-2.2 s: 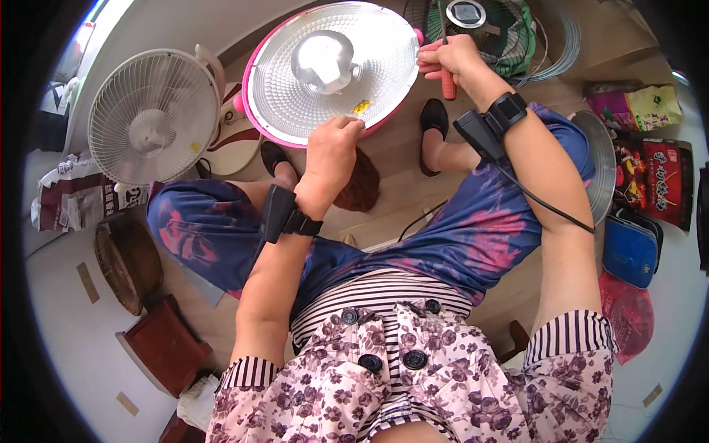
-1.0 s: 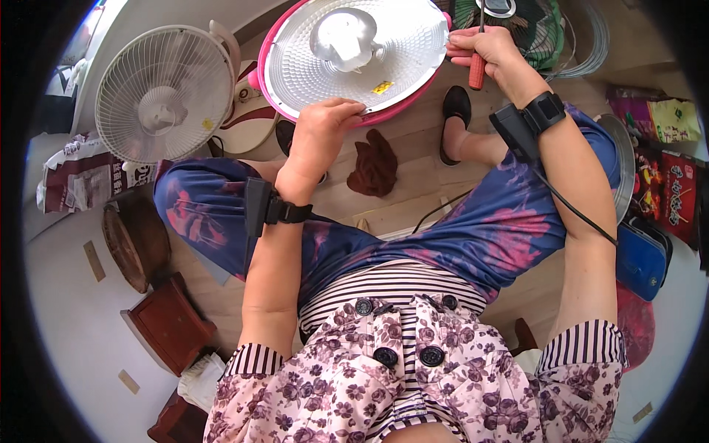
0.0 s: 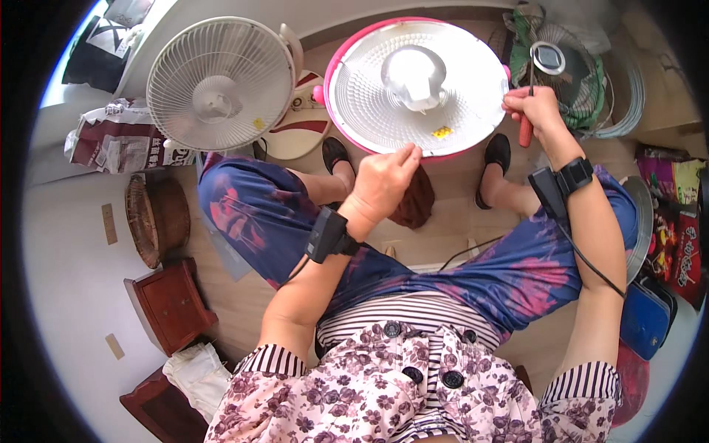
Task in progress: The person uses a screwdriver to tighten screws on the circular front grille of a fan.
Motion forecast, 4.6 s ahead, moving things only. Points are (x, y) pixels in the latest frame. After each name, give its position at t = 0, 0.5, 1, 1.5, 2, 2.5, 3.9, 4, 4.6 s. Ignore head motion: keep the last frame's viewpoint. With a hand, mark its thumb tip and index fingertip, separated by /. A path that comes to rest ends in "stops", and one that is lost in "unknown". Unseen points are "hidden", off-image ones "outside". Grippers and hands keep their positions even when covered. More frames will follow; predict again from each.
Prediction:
left hand: (407, 169)/(416, 147) (414, 173)/(420, 153) (412, 178)/(416, 158) (414, 183)/(419, 158) (396, 162)/(394, 144) (358, 125)/(347, 126) (348, 122)/(346, 124) stops

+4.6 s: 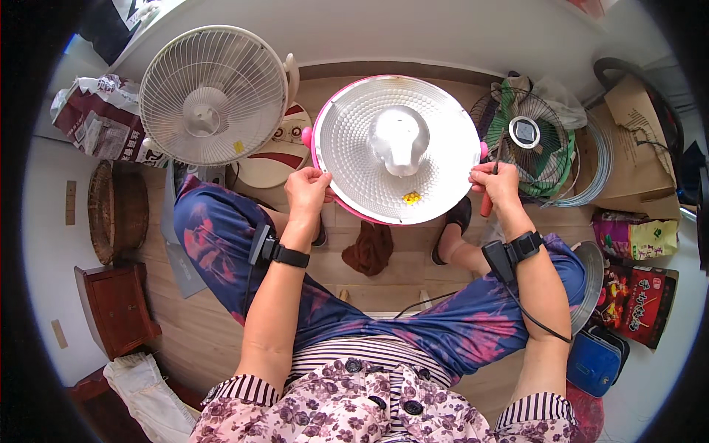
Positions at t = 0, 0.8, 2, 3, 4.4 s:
red-handled screwdriver: (493, 178) (494, 178) (495, 179) (497, 177) (487, 164)
left hand: (329, 171)/(327, 175) (329, 173)/(328, 179) (331, 170)/(325, 167) (321, 168)/(326, 165) (373, 221)/(382, 206)

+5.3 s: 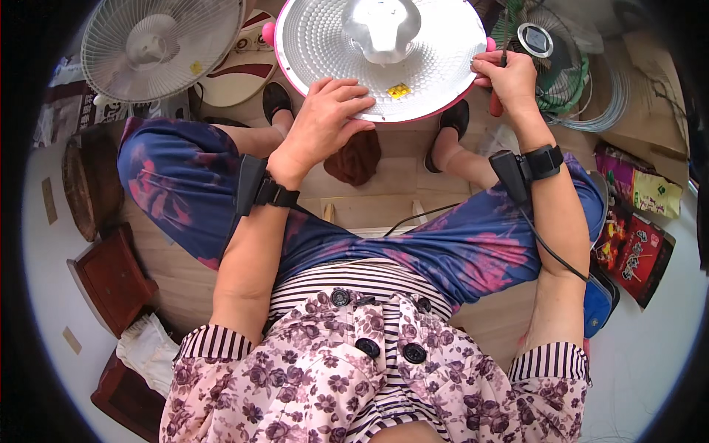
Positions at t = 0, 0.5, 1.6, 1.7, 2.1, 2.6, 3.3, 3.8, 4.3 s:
left hand: (366, 123)/(372, 99) (367, 115)/(370, 96) (344, 120)/(359, 111) (343, 120)/(360, 111) (349, 124)/(367, 113) (348, 121)/(362, 113) stops

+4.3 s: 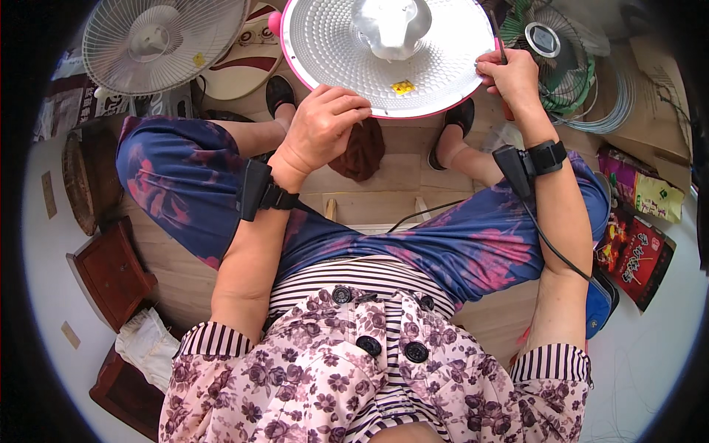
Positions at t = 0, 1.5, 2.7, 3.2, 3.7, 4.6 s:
red-handled screwdriver: (505, 69) (418, 83) (420, 82) (416, 84) stops
left hand: (349, 117)/(365, 109) (365, 116)/(381, 106) stops
right hand: (480, 60)/(480, 60) (398, 102)/(401, 101) (402, 104)/(399, 96) stops

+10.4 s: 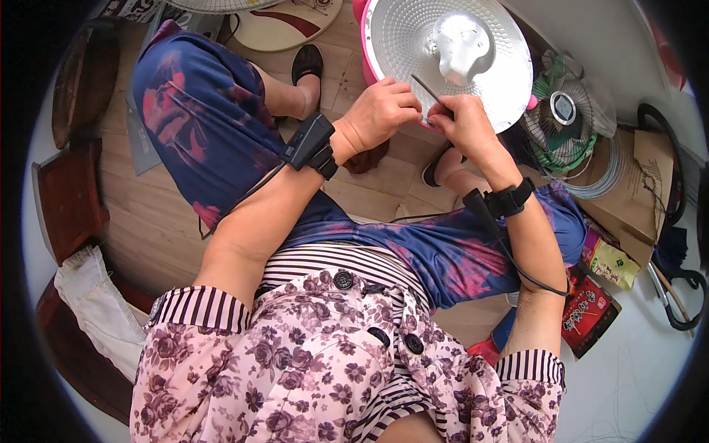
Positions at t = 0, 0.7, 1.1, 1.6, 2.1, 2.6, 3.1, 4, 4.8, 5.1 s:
left hand: (408, 116)/(418, 114) (409, 115)/(418, 114) (409, 115)/(418, 113) (409, 114)/(418, 114) (410, 116)/(417, 115) (410, 114)/(417, 113) (409, 115)/(417, 113) (409, 115)/(418, 115) (410, 113)/(415, 113) (415, 111)/(429, 90)

